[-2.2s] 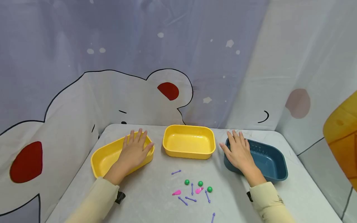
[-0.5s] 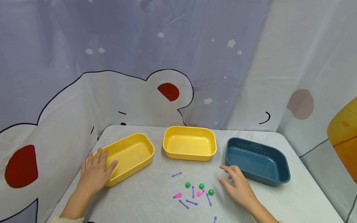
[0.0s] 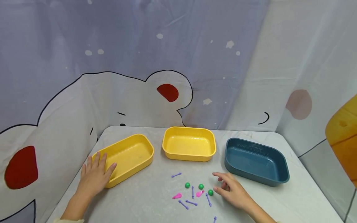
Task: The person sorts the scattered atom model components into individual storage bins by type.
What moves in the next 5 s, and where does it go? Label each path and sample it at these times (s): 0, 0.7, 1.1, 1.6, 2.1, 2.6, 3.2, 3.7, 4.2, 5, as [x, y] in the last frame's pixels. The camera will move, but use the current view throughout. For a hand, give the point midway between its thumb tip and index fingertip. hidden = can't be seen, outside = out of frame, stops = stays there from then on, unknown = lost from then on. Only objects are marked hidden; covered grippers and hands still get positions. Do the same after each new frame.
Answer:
green atom ball: [211, 193] [211, 193] [211, 193] [210, 190] [203, 182] [192, 175] [180, 168] [173, 163] [163, 159] [151, 149]
right hand: [210, 179] [207, 189] [206, 191] [206, 189] [200, 181] [190, 175] [178, 168] [171, 164] [163, 160] [151, 151]

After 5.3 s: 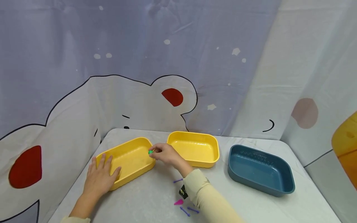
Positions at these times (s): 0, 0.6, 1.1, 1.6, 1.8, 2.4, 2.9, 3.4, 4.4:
green atom ball: [151, 152] [143, 150] [140, 143] [137, 143] [123, 153] [123, 153] hidden hidden hidden
right hand: [148, 153] [139, 149] [139, 145] [140, 140] [141, 140] [147, 141] [154, 143] [159, 149] [177, 167]

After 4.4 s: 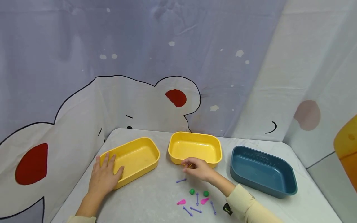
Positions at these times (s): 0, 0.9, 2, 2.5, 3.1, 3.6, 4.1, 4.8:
green atom ball: [206, 194] [206, 194] [206, 194] [206, 194] [206, 193] [202, 184] [195, 177] [183, 169]
right hand: [180, 166] [198, 176] [203, 189] [203, 191] [203, 190] [200, 184] [192, 176] [181, 169]

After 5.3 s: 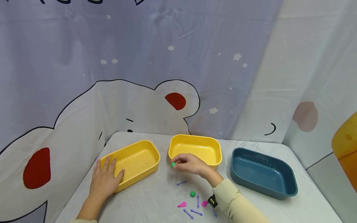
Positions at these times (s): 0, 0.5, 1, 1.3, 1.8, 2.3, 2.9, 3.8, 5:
green atom ball: [173, 165] [164, 159] [155, 153] [153, 148] [148, 144] [150, 142] [141, 156] hidden hidden
right hand: [171, 164] [162, 158] [152, 153] [150, 148] [146, 143] [147, 142] [149, 141] [166, 153] [187, 173]

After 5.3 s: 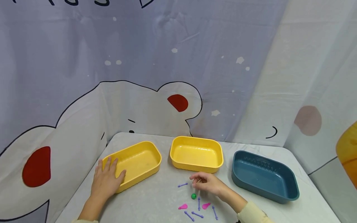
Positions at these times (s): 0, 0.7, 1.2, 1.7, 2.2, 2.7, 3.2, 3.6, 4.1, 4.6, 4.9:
green atom ball: [194, 196] [194, 196] [194, 196] [194, 196] [193, 192] [188, 184] [183, 177] [179, 172] [174, 166] [167, 162] [165, 159]
right hand: [189, 180] [191, 191] [192, 194] [191, 194] [190, 192] [186, 184] [181, 176] [177, 171] [171, 166] [166, 162] [163, 159]

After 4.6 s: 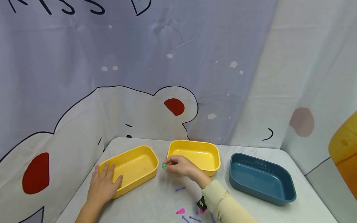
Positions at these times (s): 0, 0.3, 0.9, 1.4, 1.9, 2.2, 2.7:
green atom ball: [164, 165] [162, 163] [156, 157] [153, 155] [152, 154] [150, 152] [149, 151]
right hand: [163, 166] [160, 163] [153, 157] [151, 155] [150, 154] [149, 153] [147, 152]

